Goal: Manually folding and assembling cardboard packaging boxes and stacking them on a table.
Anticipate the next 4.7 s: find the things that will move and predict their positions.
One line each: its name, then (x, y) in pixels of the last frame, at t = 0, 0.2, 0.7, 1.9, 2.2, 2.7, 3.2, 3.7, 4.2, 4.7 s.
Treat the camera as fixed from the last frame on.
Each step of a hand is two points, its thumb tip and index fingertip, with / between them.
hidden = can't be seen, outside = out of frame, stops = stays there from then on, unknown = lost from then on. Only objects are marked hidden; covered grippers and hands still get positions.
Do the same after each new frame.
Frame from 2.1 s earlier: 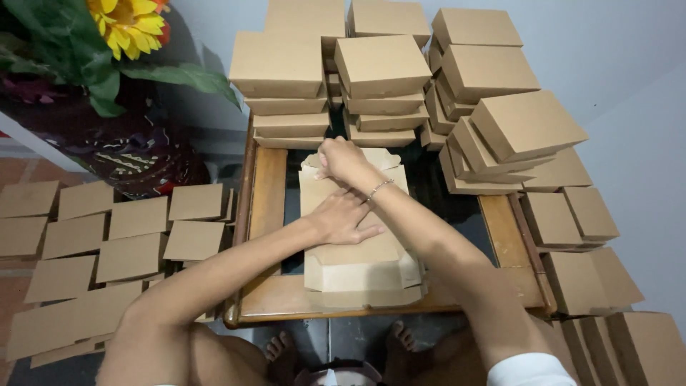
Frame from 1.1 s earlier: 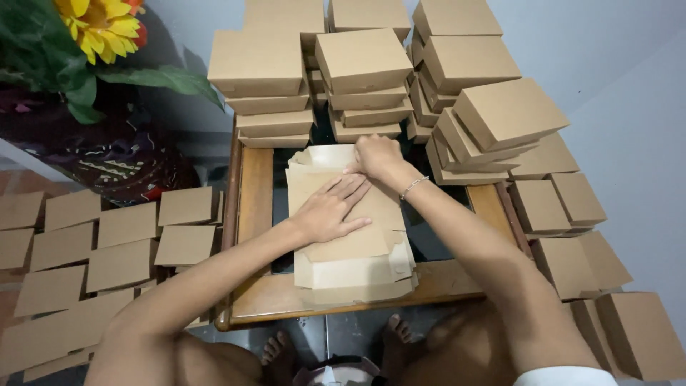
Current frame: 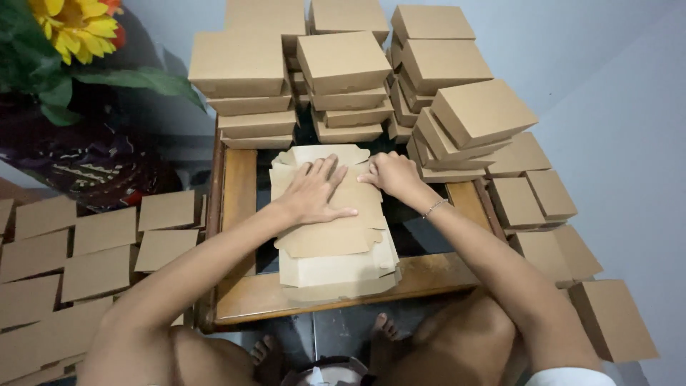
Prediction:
flat brown cardboard box blank: (330, 212) (329, 211) (329, 206) (333, 206) (334, 207) (333, 207) (332, 206) (331, 201) (332, 175) (332, 176)
left hand: (354, 215)/(342, 169) (367, 215)/(356, 167) (343, 204)/(338, 167) (334, 198)/(318, 157) (363, 203)/(349, 160) (356, 201)/(346, 164) (318, 206)/(301, 168) (326, 244)/(334, 165) (326, 184)/(321, 144) (336, 178)/(322, 141)
right hand: (361, 181)/(377, 179) (360, 179)/(380, 179) (362, 178)/(382, 179) (363, 178)/(384, 178) (365, 177)/(385, 177) (365, 177)/(384, 179) (364, 177)/(385, 178) (364, 160)/(385, 178) (395, 132)/(378, 151) (341, 189)/(352, 154)

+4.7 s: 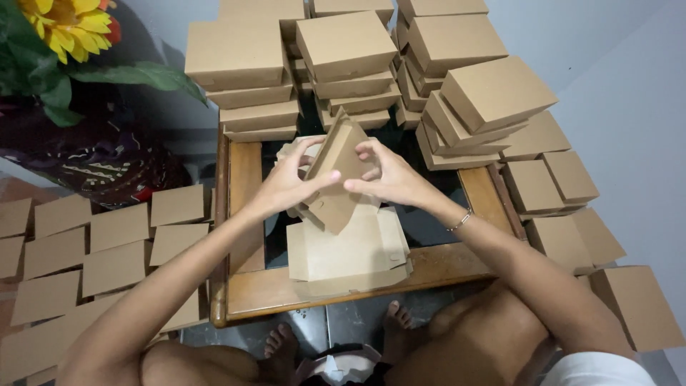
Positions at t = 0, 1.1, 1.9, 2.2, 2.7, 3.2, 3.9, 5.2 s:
flat brown cardboard box blank: (337, 174) (359, 224) (344, 231) (347, 228) stops
left hand: (340, 176)/(325, 137) (321, 130)/(323, 105) (300, 171)/(309, 159) (295, 165)/(305, 164) (294, 164)/(308, 169) (307, 170)/(310, 169) (365, 221)/(359, 178) (364, 220)/(347, 192)
right hand: (345, 187)/(357, 150) (364, 186)/(353, 177) (363, 165)/(362, 153) (362, 157)/(361, 156) (367, 162)/(367, 166) (370, 168)/(371, 172) (361, 167)/(368, 163) (300, 169)/(311, 152)

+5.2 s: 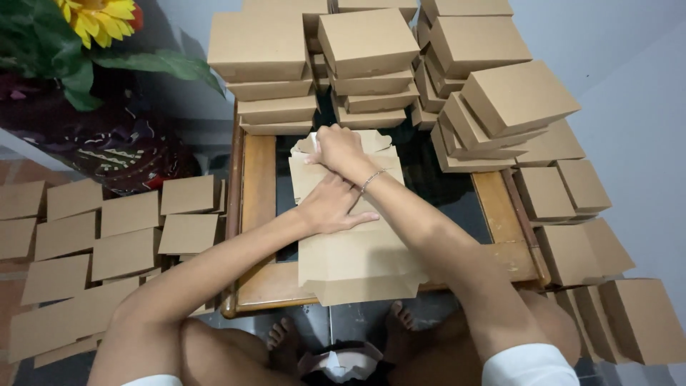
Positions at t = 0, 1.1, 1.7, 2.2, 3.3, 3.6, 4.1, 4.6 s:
flat brown cardboard box blank: (354, 223) (353, 220) (357, 229) (357, 230) (356, 226) (358, 225) (373, 192) (420, 199)
left hand: (376, 219)/(359, 189) (352, 196)/(346, 165) (349, 189)/(340, 161) (374, 202)/(371, 166) (334, 170)/(315, 157) (336, 158)/(332, 159) (298, 134)/(306, 138) (327, 215)/(326, 217)
right hand: (311, 163)/(323, 147) (366, 160)/(386, 159) (381, 165)/(381, 166) (381, 176)/(379, 169) (404, 180)/(411, 165) (397, 217)/(424, 223) (427, 184)/(427, 157) (462, 128)/(461, 99)

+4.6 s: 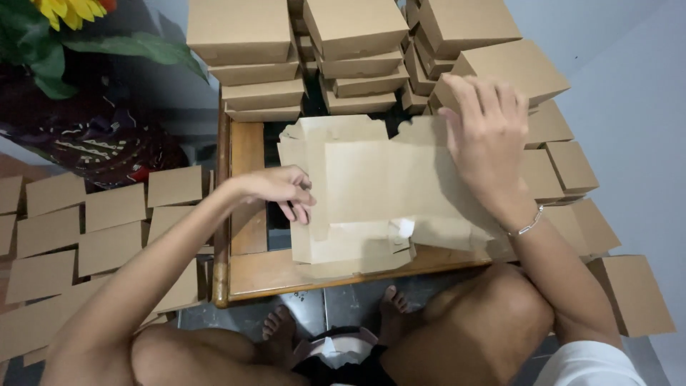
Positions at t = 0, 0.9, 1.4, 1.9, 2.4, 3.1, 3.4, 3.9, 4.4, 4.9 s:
flat brown cardboard box blank: (405, 182) (396, 186) (394, 187) (393, 187) (392, 187) (389, 188) (392, 188) stops
left hand: (312, 202)/(312, 205) (310, 242)/(310, 221) (314, 227)/(314, 219) (314, 221)/(317, 209) (312, 221)/(309, 199) (310, 222)/(307, 199) (310, 222)/(307, 198) (309, 222)/(306, 202) (314, 226)/(312, 220) (317, 230)/(311, 226)
right hand: (445, 107)/(443, 77) (328, 232)/(338, 219) (332, 231)/(336, 220) (336, 234)/(331, 228) (332, 239)/(327, 228) (324, 240)/(307, 227) (324, 238)/(311, 226) (339, 244)/(337, 236) (363, 253)/(357, 236) (366, 246)/(354, 217)

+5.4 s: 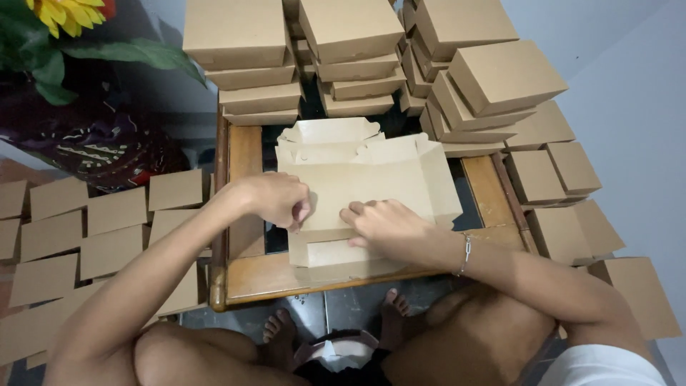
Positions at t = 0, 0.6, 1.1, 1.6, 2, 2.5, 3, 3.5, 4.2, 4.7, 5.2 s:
flat brown cardboard box blank: (367, 191) (357, 182) stops
left hand: (294, 232)/(292, 228) (310, 240)/(308, 227) (310, 223)/(300, 227) (309, 220)/(315, 212) (310, 219)/(314, 213) (308, 217)/(303, 207) (310, 220)/(300, 207) (309, 219)/(300, 204) (292, 202)/(302, 203) (304, 214)/(303, 205) (309, 216)/(306, 204)
right hand: (354, 242)/(355, 217) (347, 241)/(349, 211) (351, 218)/(352, 218) (350, 211)/(353, 214) (352, 211)/(359, 211) (350, 217)/(363, 210) (344, 222)/(357, 212) (322, 226)/(333, 209) (299, 230)/(319, 205) (325, 232)/(344, 201) (353, 224)/(370, 198)

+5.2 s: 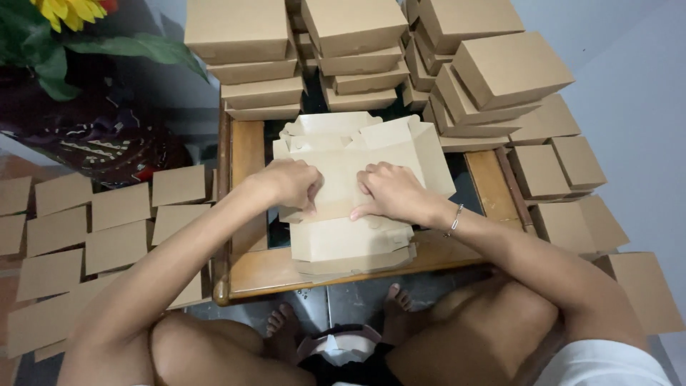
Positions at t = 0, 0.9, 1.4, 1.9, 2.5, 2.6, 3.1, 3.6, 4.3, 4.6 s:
flat brown cardboard box blank: (360, 175) (333, 176) stops
left hand: (311, 213)/(308, 201) (313, 213)/(311, 207) (334, 229)/(323, 214) (329, 208)/(324, 212) (327, 205)/(321, 204) (327, 204)/(321, 203) (325, 203)/(320, 200) (317, 199)/(318, 199) (319, 201)/(320, 201) (326, 202)/(322, 192)
right hand: (356, 220)/(372, 195) (349, 236)/(344, 203) (345, 226)/(344, 209) (345, 208)/(349, 209) (347, 206)/(360, 205) (347, 208)/(360, 205) (343, 214)/(355, 207) (328, 215)/(343, 204) (348, 210)/(366, 195) (356, 207)/(370, 194)

